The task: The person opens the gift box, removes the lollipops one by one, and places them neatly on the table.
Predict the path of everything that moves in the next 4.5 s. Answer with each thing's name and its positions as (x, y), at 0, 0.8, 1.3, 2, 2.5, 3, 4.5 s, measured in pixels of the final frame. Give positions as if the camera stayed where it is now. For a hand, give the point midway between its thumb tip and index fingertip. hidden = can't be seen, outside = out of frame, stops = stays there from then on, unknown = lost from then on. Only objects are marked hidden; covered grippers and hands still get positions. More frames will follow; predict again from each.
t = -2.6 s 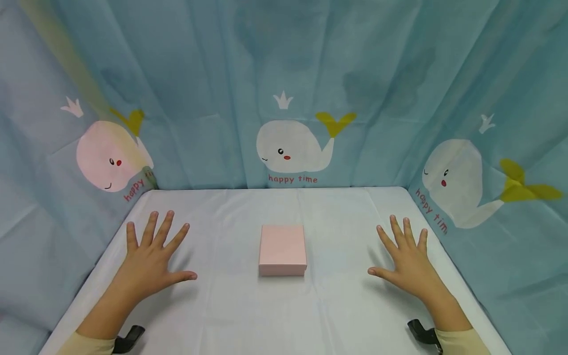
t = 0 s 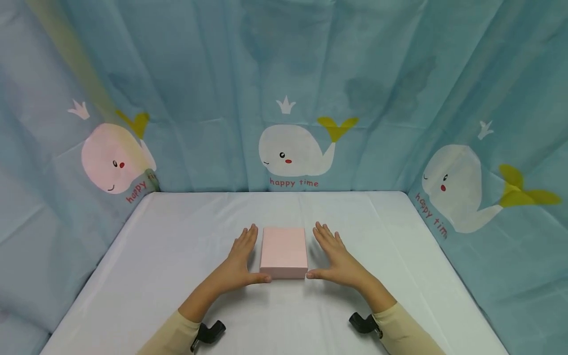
pink gift box lid: (284, 248) (284, 248) (285, 248) (286, 246) (286, 244) (288, 240) (293, 223)
left hand: (257, 255) (262, 257) (263, 256) (263, 254) (264, 252) (262, 249) (264, 246)
right hand: (305, 254) (297, 257) (296, 256) (297, 254) (298, 252) (302, 246) (312, 234)

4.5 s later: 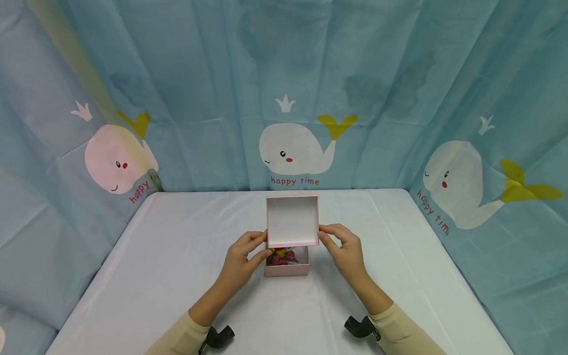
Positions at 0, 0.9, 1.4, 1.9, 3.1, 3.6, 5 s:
pink gift box lid: (293, 221) (288, 224) (277, 222) (255, 226) (203, 254) (207, 260) (207, 260)
left hand: (264, 243) (259, 243) (247, 237) (224, 242) (171, 268) (178, 275) (200, 255)
right hand: (313, 232) (308, 237) (296, 235) (271, 238) (211, 266) (216, 273) (226, 265)

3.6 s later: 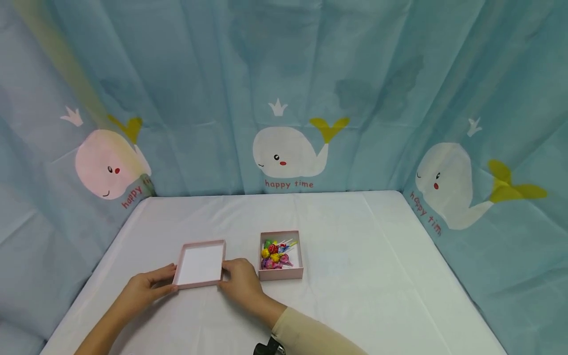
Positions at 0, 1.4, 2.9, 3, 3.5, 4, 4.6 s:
left hand: (171, 281) (193, 260) (260, 255) stops
right hand: (209, 277) (219, 270) (268, 241) (268, 241) (264, 248) (263, 250) (263, 245)

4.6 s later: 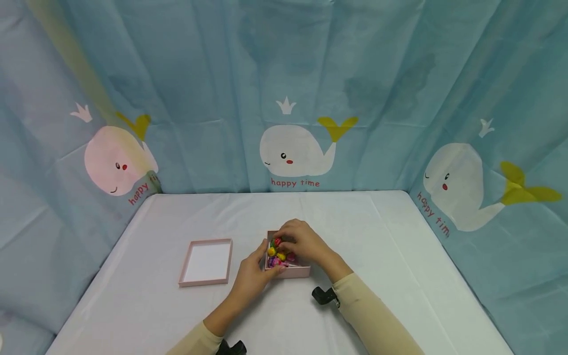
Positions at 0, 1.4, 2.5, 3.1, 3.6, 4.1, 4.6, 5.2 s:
red lollipop: (278, 242) (317, 219) (313, 223) stops
right hand: (270, 243) (310, 219) (306, 226) (309, 224) (306, 219) (286, 231) (275, 248) (268, 263)

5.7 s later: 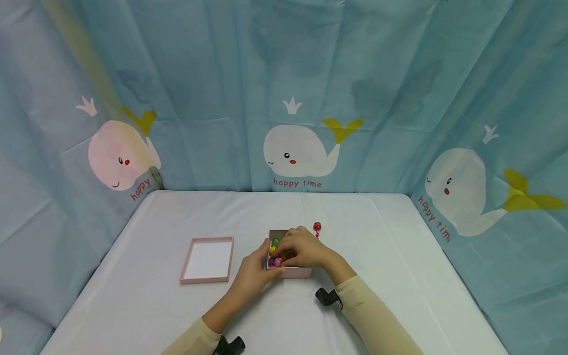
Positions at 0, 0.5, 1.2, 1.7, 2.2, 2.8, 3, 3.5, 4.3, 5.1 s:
pink lollipop: (278, 261) (278, 261) (279, 252) (287, 245) (298, 237) (318, 222) (326, 219) (331, 222) stops
right hand: (270, 264) (270, 265) (271, 256) (280, 248) (291, 239) (313, 222) (321, 220) (327, 222) stops

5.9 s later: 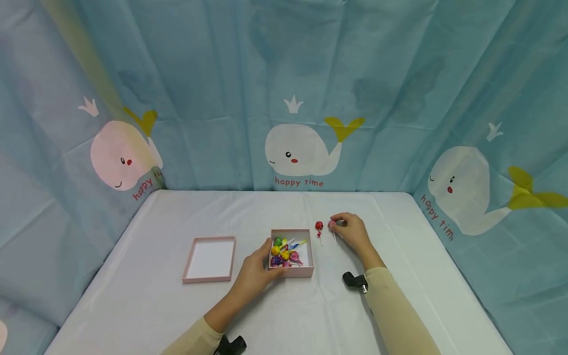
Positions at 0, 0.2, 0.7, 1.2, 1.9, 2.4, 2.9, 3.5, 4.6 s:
bright pink lollipop: (287, 264) (287, 264) (287, 264) (287, 264) (287, 264) (287, 264) (287, 264) (287, 264) (287, 249)
right hand: (326, 224) (326, 224) (327, 218) (306, 219) (284, 251) (281, 262) (279, 266) (277, 270) (279, 252)

